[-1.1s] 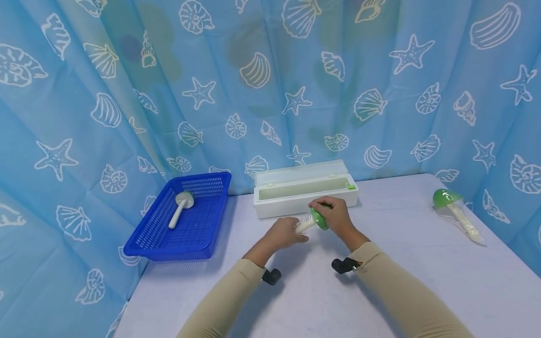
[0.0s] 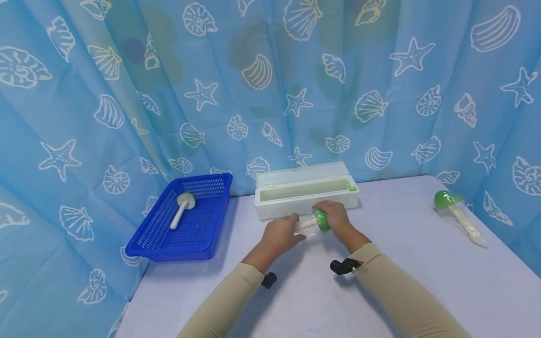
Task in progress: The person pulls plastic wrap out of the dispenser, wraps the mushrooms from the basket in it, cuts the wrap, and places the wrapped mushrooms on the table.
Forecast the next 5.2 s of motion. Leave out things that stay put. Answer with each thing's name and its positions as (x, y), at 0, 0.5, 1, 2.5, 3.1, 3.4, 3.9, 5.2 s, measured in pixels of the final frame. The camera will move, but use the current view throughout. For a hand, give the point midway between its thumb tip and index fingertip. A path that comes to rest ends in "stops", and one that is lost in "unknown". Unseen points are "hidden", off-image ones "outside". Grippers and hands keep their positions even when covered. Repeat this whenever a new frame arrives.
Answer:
green-capped toy mushroom: (313, 223) (315, 223) (320, 216) (342, 198) (386, 197) (398, 200) (412, 208) (412, 214)
left hand: (303, 227) (302, 232) (304, 220) (287, 235) (267, 231) (259, 216) (257, 206) (263, 199)
right hand: (317, 204) (321, 202) (333, 196) (345, 202) (390, 199) (402, 203) (416, 208) unknown

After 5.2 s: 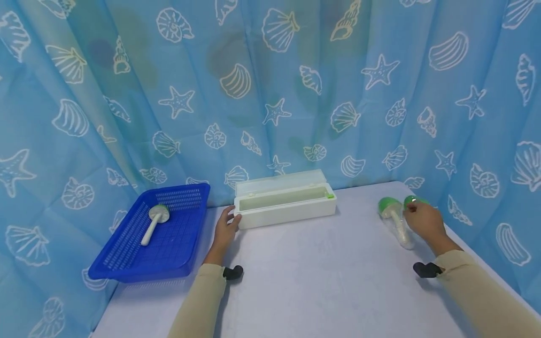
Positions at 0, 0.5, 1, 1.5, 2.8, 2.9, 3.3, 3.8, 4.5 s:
left hand: (243, 208) (243, 208) (242, 209) (242, 209) (242, 209) (241, 209) (241, 211) (236, 211) (220, 211)

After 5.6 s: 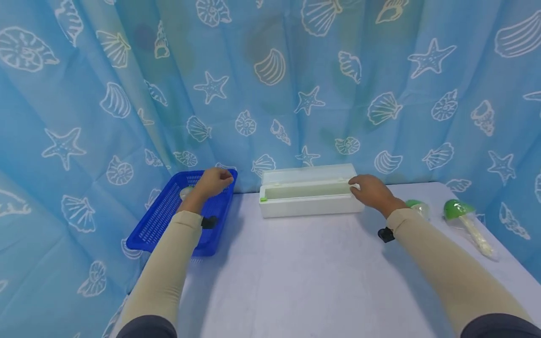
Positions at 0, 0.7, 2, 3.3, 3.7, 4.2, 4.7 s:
left hand: (238, 179) (276, 193) (303, 194) (281, 190) (276, 187) (273, 177) (272, 171)
right hand: (351, 186) (340, 190) (339, 180) (341, 183) (345, 184) (348, 177) (353, 169)

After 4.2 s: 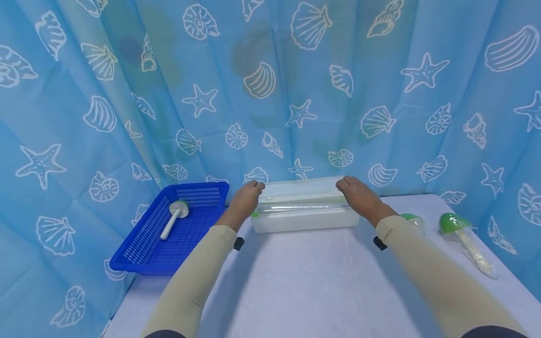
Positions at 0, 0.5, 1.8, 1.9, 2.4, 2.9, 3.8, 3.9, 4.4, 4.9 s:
clear plastic wrap sheet: (303, 193) (302, 190) (299, 186) (300, 185) (300, 181) (299, 179) (298, 172) (298, 171) (298, 166) (298, 164)
left hand: (265, 190) (264, 184) (256, 174) (256, 172) (253, 163) (250, 158) (247, 142) (246, 142) (243, 135) (240, 128)
right hand: (341, 189) (346, 182) (349, 168) (350, 165) (351, 158) (352, 151) (353, 132) (354, 131) (353, 118) (354, 108)

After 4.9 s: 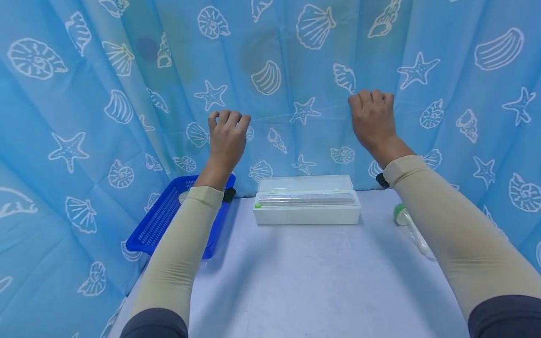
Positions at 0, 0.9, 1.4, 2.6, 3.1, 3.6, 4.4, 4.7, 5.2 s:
clear plastic wrap sheet: (303, 153) (303, 150) (305, 157) (311, 256) (310, 265) stops
left hand: (249, 120) (245, 112) (249, 130) (259, 299) (263, 319) (259, 306) (257, 207) (258, 205) (259, 202)
right hand: (354, 102) (357, 91) (363, 109) (376, 284) (363, 324) (361, 316) (359, 201) (356, 196) (355, 193)

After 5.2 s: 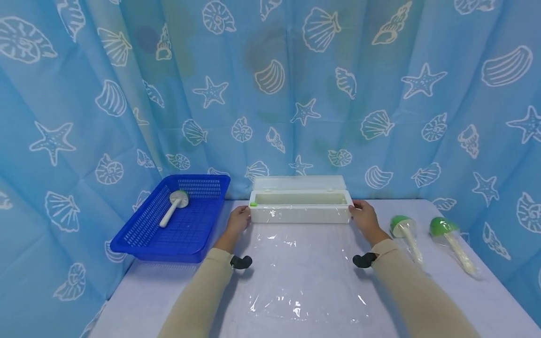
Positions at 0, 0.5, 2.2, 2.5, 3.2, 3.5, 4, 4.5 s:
green-capped toy mushroom: (174, 207) (174, 207) (176, 206) (183, 208) (200, 212) (199, 205) (203, 194) (244, 199)
left hand: (254, 206) (249, 192) (180, 213) unknown

